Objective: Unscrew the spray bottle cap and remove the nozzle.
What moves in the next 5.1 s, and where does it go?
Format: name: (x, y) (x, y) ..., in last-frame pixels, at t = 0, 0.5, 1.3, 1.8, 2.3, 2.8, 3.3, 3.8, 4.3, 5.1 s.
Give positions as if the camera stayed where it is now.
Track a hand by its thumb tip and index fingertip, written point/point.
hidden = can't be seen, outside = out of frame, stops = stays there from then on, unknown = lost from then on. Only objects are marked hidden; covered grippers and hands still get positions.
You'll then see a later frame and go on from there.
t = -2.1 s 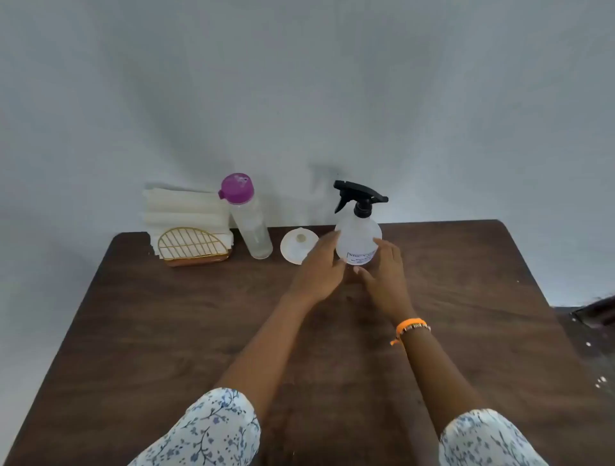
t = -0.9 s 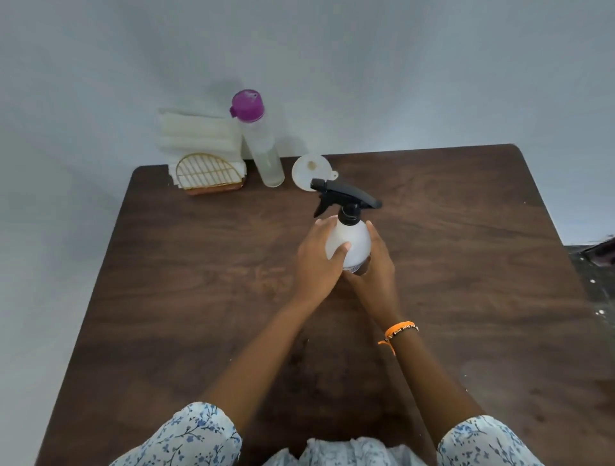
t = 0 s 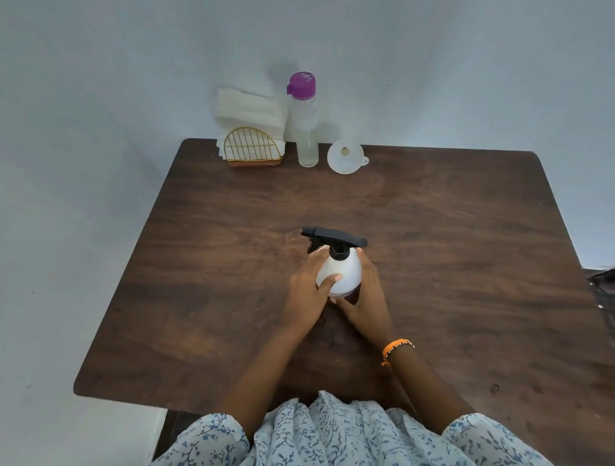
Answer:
black spray nozzle with tube: (334, 239) (335, 240) (340, 248) (340, 246) (350, 238) (349, 239) (348, 234) (331, 212) (327, 210) (450, 139)
right hand: (330, 295)/(358, 251) (322, 255)/(342, 240) (345, 272)/(343, 235) (322, 260)/(345, 241) (351, 247)/(341, 231) (356, 264)/(362, 259) (326, 254)/(344, 244) (326, 247)/(339, 242) (321, 237)/(334, 215) (451, 154)/(439, 162)

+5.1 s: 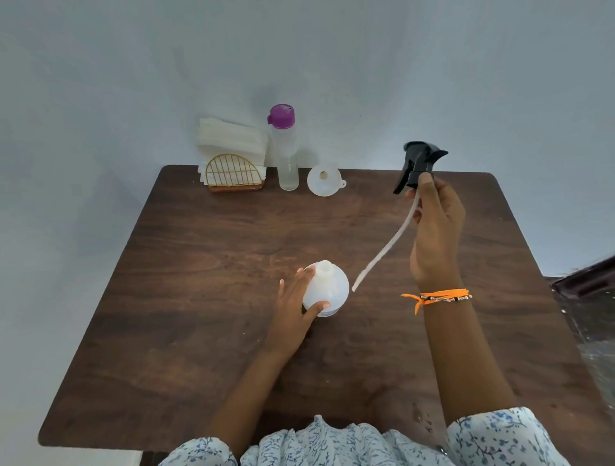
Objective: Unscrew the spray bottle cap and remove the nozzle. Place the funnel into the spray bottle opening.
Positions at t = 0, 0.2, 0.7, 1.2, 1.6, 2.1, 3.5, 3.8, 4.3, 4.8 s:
black spray nozzle with tube: (419, 164) (400, 201) (365, 257) (355, 261) (356, 264) (349, 259) (364, 270) stops
white plastic funnel: (325, 180) (325, 180) (325, 180) (325, 180) (325, 180) (325, 180) (335, 199) (340, 225) (336, 241) (327, 254)
left hand: (325, 298)/(314, 266) (325, 297)/(313, 267) (324, 297)/(313, 266) (325, 298)/(314, 266) (327, 300)/(314, 266) (305, 282)/(312, 264) (302, 231)/(309, 217) (309, 278)/(313, 255) (331, 272)/(323, 256) (330, 273)/(327, 259)
right hand: (421, 177)/(411, 184) (405, 208)/(397, 213) (369, 270)/(367, 266) (361, 276)/(366, 272) (365, 277)/(369, 271) (357, 262)/(354, 257) (354, 204)/(336, 186) (358, 231)/(342, 208) (357, 235)/(338, 218) (343, 246)/(336, 222)

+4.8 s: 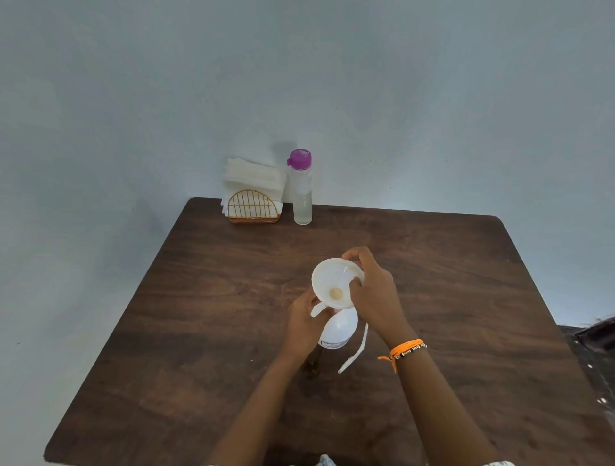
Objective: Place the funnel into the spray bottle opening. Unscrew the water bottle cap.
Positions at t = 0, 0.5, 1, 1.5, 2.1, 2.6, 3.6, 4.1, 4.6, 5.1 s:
white spray bottle body: (338, 327) (324, 306) stops
clear water bottle: (302, 196) (302, 196) (302, 196) (304, 194) (314, 154) (343, 93) (376, 94) (372, 92) (373, 81) (370, 79)
purple bottle cap: (300, 160) (300, 160) (300, 160) (304, 163) (325, 84) outside outside outside outside outside
left hand: (338, 303)/(335, 289) (319, 285)/(319, 266) (297, 223)/(296, 208) (296, 216)/(293, 202) (328, 192)/(306, 160) (358, 156)/(325, 121) (397, 159)/(357, 119) (392, 158)/(361, 122) (388, 152)/(360, 105) (388, 147)/(354, 103)
right hand: (351, 277)/(345, 254) (357, 226)/(347, 231) (308, 203)/(320, 182) (297, 195)/(307, 177) (308, 139)/(322, 117) outside outside outside outside outside

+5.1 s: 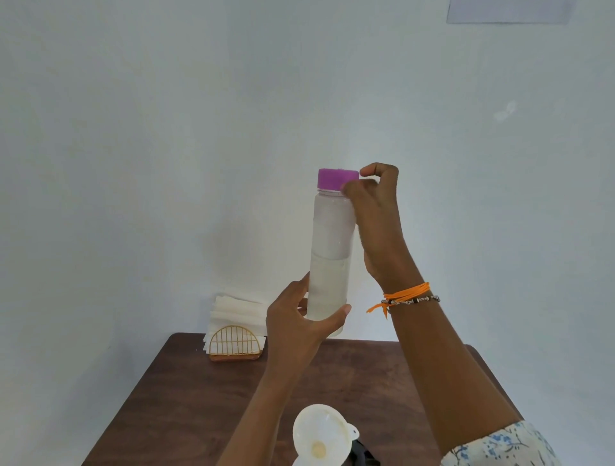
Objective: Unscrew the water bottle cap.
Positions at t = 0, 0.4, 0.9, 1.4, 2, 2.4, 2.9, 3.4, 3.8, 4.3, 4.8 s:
purple bottle cap: (338, 180) (342, 178) (337, 174) (334, 172) (335, 170) (335, 169) (325, 166) (330, 165) (330, 161) (335, 158) (342, 162)
left hand: (349, 304)/(321, 273) (349, 301)/(320, 268) (347, 298)/(319, 265) (348, 300)/(318, 265) (348, 303)/(318, 266) (350, 303)/(321, 264) (347, 303)/(317, 263) (347, 303)/(317, 263) (348, 300)/(317, 259) stops
right hand: (340, 182)/(359, 171) (318, 179)/(360, 158) (329, 170)/(358, 151) (339, 169)/(357, 151) (323, 155)/(364, 137) (332, 161)/(353, 138) (314, 157)/(360, 130) (311, 152)/(356, 134) (329, 139)/(362, 127) (317, 143)/(370, 125) (320, 158)/(355, 136)

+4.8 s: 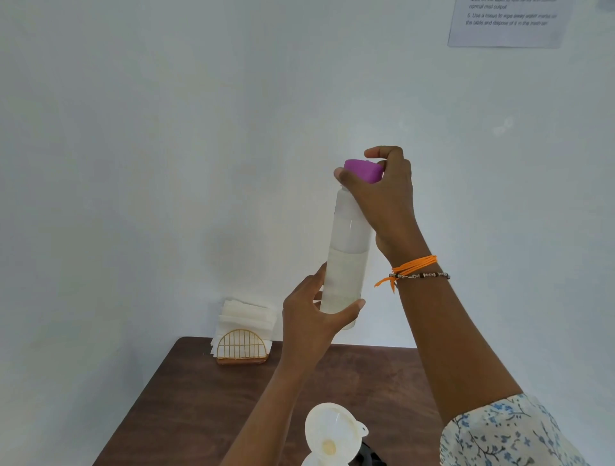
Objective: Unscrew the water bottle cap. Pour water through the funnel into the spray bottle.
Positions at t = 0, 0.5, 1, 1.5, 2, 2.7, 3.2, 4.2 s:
clear water bottle: (347, 252) (348, 251) (347, 250) (351, 264) (343, 277) (337, 283) (340, 281) (370, 327)
purple bottle cap: (363, 172) (363, 167) (396, 212) (383, 355) outside outside stops
left hand: (363, 299)/(335, 261) (365, 300)/(335, 264) (362, 303)/(330, 265) (364, 319)/(337, 282) (356, 329)/(330, 297) (351, 334)/(325, 303) (353, 332)/(325, 298) (356, 462)/(318, 374)
right hand: (337, 168)/(368, 149) (368, 161)/(365, 143) (403, 208)/(404, 202) (374, 353)/(387, 352) outside (376, 420)/(391, 406) (327, 275)/(356, 250) (346, 318)/(381, 297)

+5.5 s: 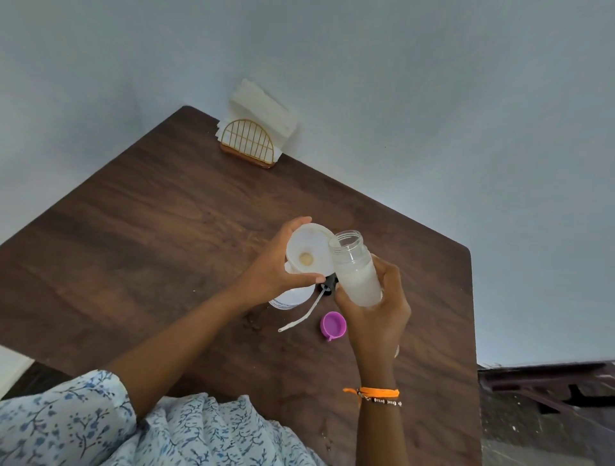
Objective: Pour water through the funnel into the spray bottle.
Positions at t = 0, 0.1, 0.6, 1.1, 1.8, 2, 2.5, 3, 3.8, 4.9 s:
clear water bottle: (362, 283) (363, 285) (369, 288) (374, 284) (377, 280) stops
right hand: (334, 284)/(369, 257) (334, 283)/(369, 256) (333, 282)/(365, 255) (336, 275)/(372, 245) (336, 275)/(365, 242) stops

